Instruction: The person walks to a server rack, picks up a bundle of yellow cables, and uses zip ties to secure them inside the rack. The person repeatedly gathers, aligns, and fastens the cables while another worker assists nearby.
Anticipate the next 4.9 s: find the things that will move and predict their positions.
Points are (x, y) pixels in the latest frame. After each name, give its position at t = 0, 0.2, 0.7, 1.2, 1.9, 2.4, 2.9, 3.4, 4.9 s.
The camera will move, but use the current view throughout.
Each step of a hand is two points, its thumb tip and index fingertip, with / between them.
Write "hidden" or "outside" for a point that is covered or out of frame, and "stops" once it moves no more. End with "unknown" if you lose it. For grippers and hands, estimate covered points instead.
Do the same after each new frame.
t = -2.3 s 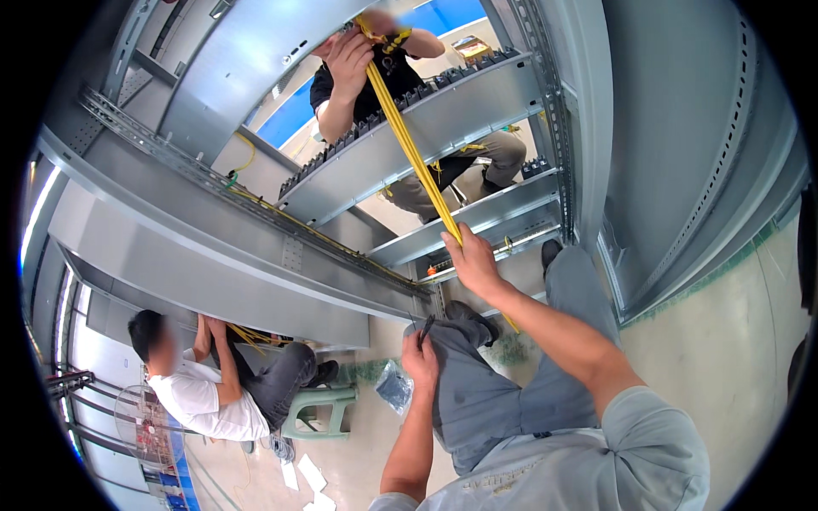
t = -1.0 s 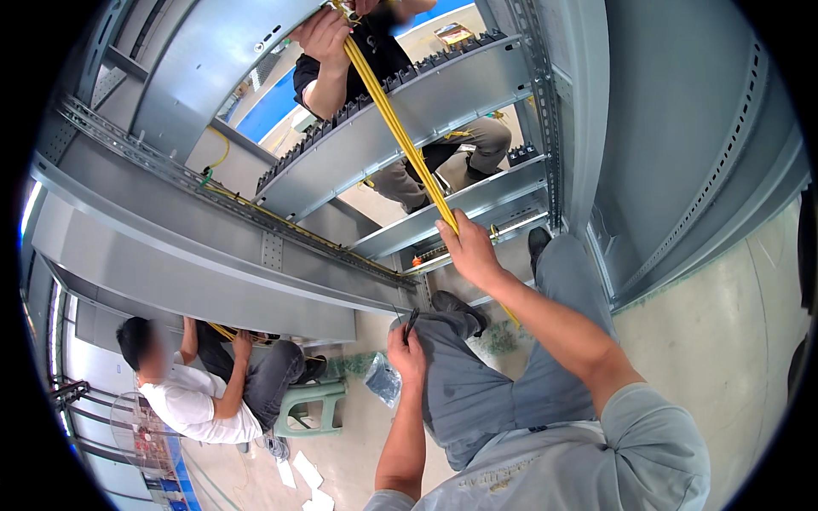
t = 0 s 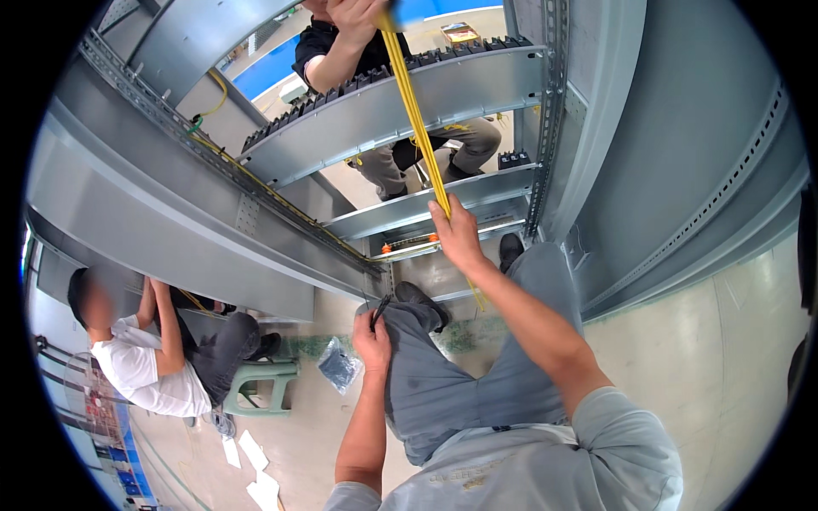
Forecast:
bundle of yellow cables: (428, 153) (429, 151) (433, 144) (437, 147) (436, 190) (444, 166) (432, 177) (438, 162) (424, 136)
right hand: (432, 204)/(441, 210) (433, 200)/(442, 208) (435, 196)/(444, 201) (430, 190)/(439, 200) (419, 200)/(426, 212) (427, 191)/(434, 201) (415, 198)/(416, 214) (422, 193)/(426, 205) (412, 166)/(422, 169)

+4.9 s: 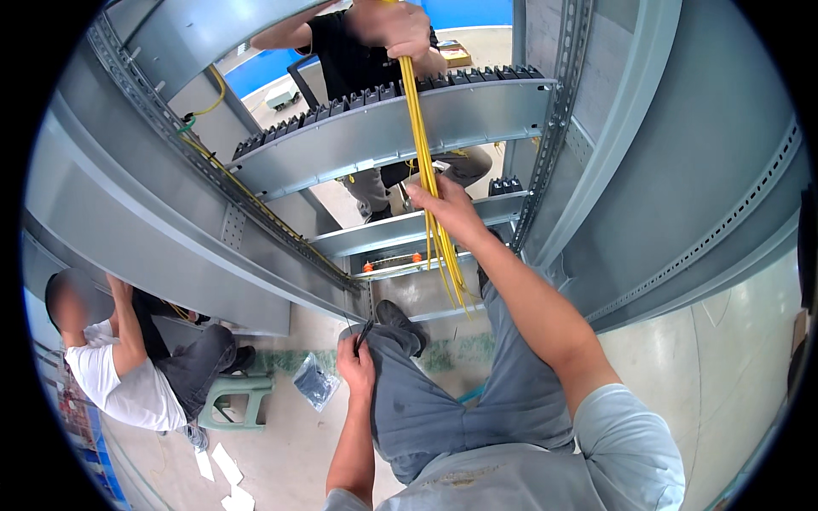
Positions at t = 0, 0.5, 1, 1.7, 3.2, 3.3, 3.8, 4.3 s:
bundle of yellow cables: (424, 160) (426, 154) (425, 155) (442, 146) (437, 136) (434, 133) (433, 138) (424, 145)
bunch of black zip ties: (360, 339) (360, 338) (361, 337) (367, 339) (363, 339) (360, 340) (352, 107) (407, 101)
left hand: (361, 343)/(359, 336) (361, 342)/(360, 336) (362, 341)/(361, 336) (366, 342)/(363, 335) (364, 341)/(362, 335) (361, 340)/(359, 335) (357, 113)/(358, 116) (408, 116)/(398, 107)
right hand: (411, 189)/(418, 193) (412, 189)/(420, 188) (412, 187)/(418, 188) (424, 181)/(427, 178) (413, 27)/(406, 45) (402, 28)/(396, 48) (411, 33)/(397, 48) (407, 114)/(414, 88)

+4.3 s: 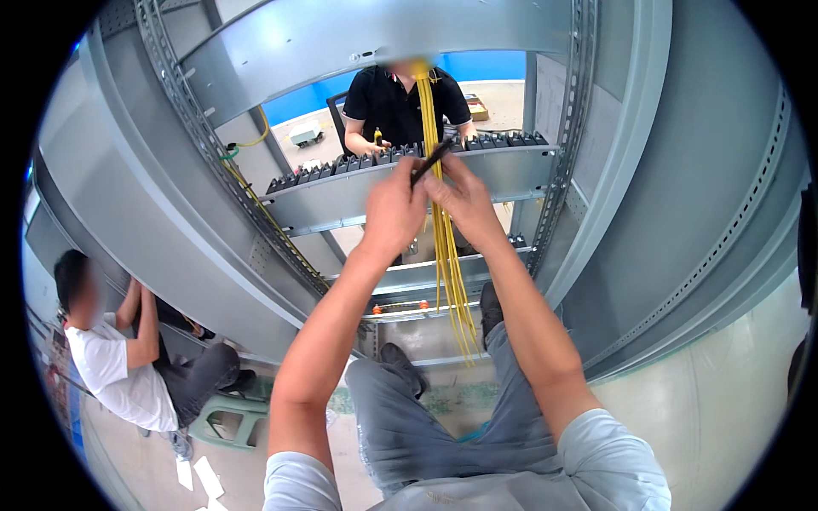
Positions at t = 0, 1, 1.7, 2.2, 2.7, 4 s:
bundle of yellow cables: (438, 204) (435, 209) (435, 191) (431, 188) (439, 199) (439, 204)
bunch of black zip ties: (427, 165) (442, 132) (441, 177) (430, 183) (437, 184) (459, 193)
left hand: (427, 178)/(419, 169) (432, 80)/(434, 81) (433, 63)/(441, 80) (413, 61)/(428, 94) (411, 62)/(430, 97) (409, 118)/(436, 133)
right hand: (426, 177)/(433, 152) (425, 117)/(413, 135) (413, 192)/(416, 196) (412, 191)/(413, 198) (412, 194)/(419, 196) (434, 203)/(446, 200)

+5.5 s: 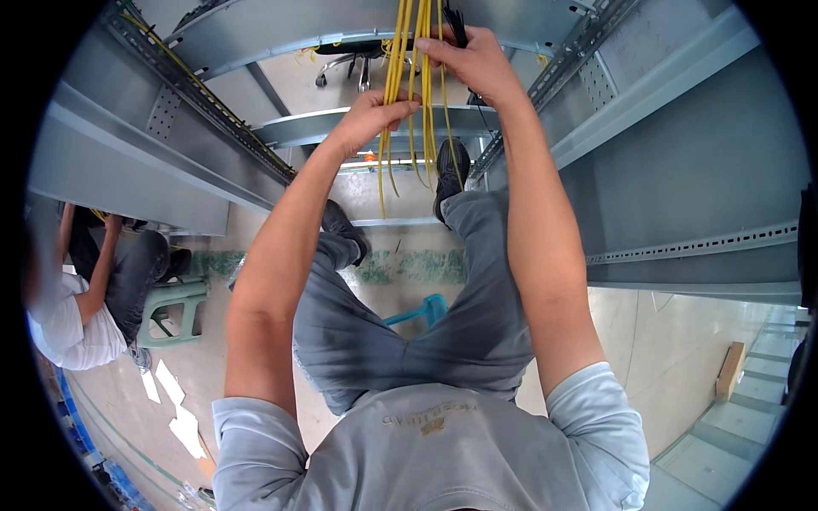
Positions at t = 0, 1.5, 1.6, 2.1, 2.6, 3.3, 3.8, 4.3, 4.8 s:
bundle of yellow cables: (409, 64) (412, 76) (410, 77) (409, 93) (408, 80) (412, 29) (431, 11) (425, 29) (427, 10)
bunch of black zip ties: (460, 38) (461, 42) (461, 42) (454, 46) (454, 51) (478, 52) (461, 57) (476, 40) outside
single yellow cable: hidden hidden hidden hidden hidden hidden (412, 144) (363, 184) (93, 233)
left hand: (415, 107)/(418, 106) (422, 133)/(425, 126) (420, 134)/(424, 127) (418, 139)/(423, 134) (415, 145)/(418, 137) (415, 135)/(418, 133) (436, 140)/(400, 83) (389, 218)/(372, 176) (60, 345)/(79, 106)
right hand: (421, 43)/(423, 43) (425, 56)/(430, 60) (423, 56)/(430, 61) (424, 58)/(425, 65) (421, 60)/(425, 67) (440, 51)/(437, 65) (422, 54)/(402, 54) (437, 37)/(436, 35) outside

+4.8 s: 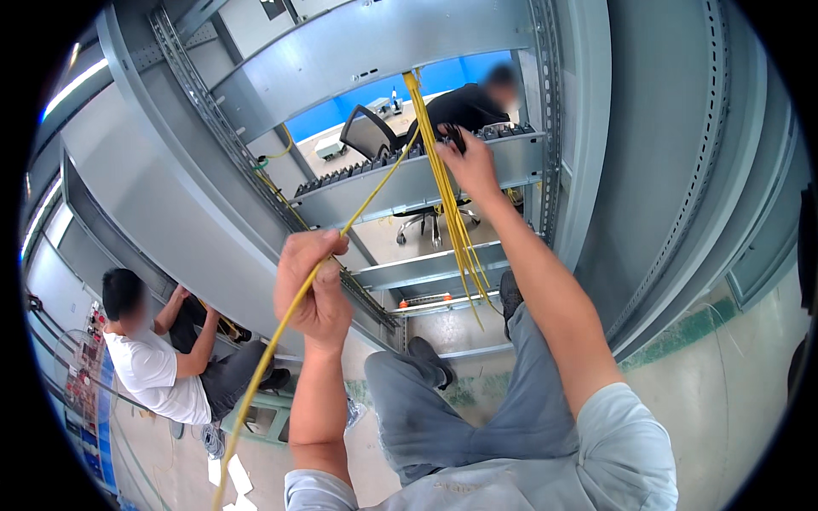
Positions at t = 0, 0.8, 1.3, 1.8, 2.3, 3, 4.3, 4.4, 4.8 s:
bundle of yellow cables: (444, 185) (441, 171) (436, 171) (433, 171) (435, 173) (440, 188) (437, 172) (438, 173) (445, 200)
bunch of black zip ties: (459, 143) (443, 95) (438, 90) (436, 84) (446, 101) (465, 190) (445, 191) (448, 189) (475, 190)
single yellow cable: (320, 266) outside outside outside (381, 10) (398, 64) (398, 64) (398, 64) hidden
left hand: (328, 266)/(330, 232) outside (367, 11)/(379, 21) (393, 37)/(401, 51) (393, 43)/(399, 60) (430, 120)/(435, 117) (428, 112)/(438, 123) (432, 118)/(437, 122) (434, 173)/(420, 158)
right hand: (439, 146)/(445, 137) (417, 103)/(422, 102) (412, 95)/(421, 105) (412, 88)/(422, 104) (423, 108)/(428, 105) (446, 196)/(453, 199) (438, 194)/(443, 189) (437, 195)/(444, 194) (456, 188)/(456, 203)

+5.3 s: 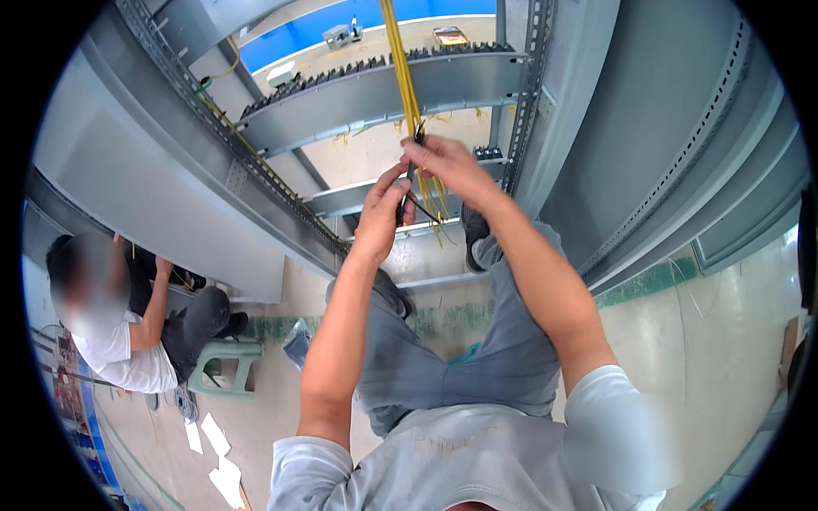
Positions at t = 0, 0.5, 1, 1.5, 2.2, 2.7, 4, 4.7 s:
bunch of black zip ties: (412, 169) (407, 189) (415, 193) (407, 200) (361, 184) (318, 212) (379, 92) (356, 93)
single black zip tie: hidden hidden hidden (418, 175) (391, 202) (373, 220) (418, 85) (418, 77)
left hand: (406, 182)/(415, 170) (405, 194)/(418, 205) (416, 198)/(428, 205) (405, 204)/(421, 210) (351, 178)/(365, 176) (302, 205)/(313, 203) (396, 85)/(404, 84) (380, 84)/(381, 81)
right hand: (413, 144)/(406, 152) (416, 156)/(411, 161) (429, 152)/(426, 156) (431, 147)/(430, 155) (398, 209)/(400, 200) (403, 226)/(407, 222) (450, 94)/(452, 96) (434, 82)/(435, 83)

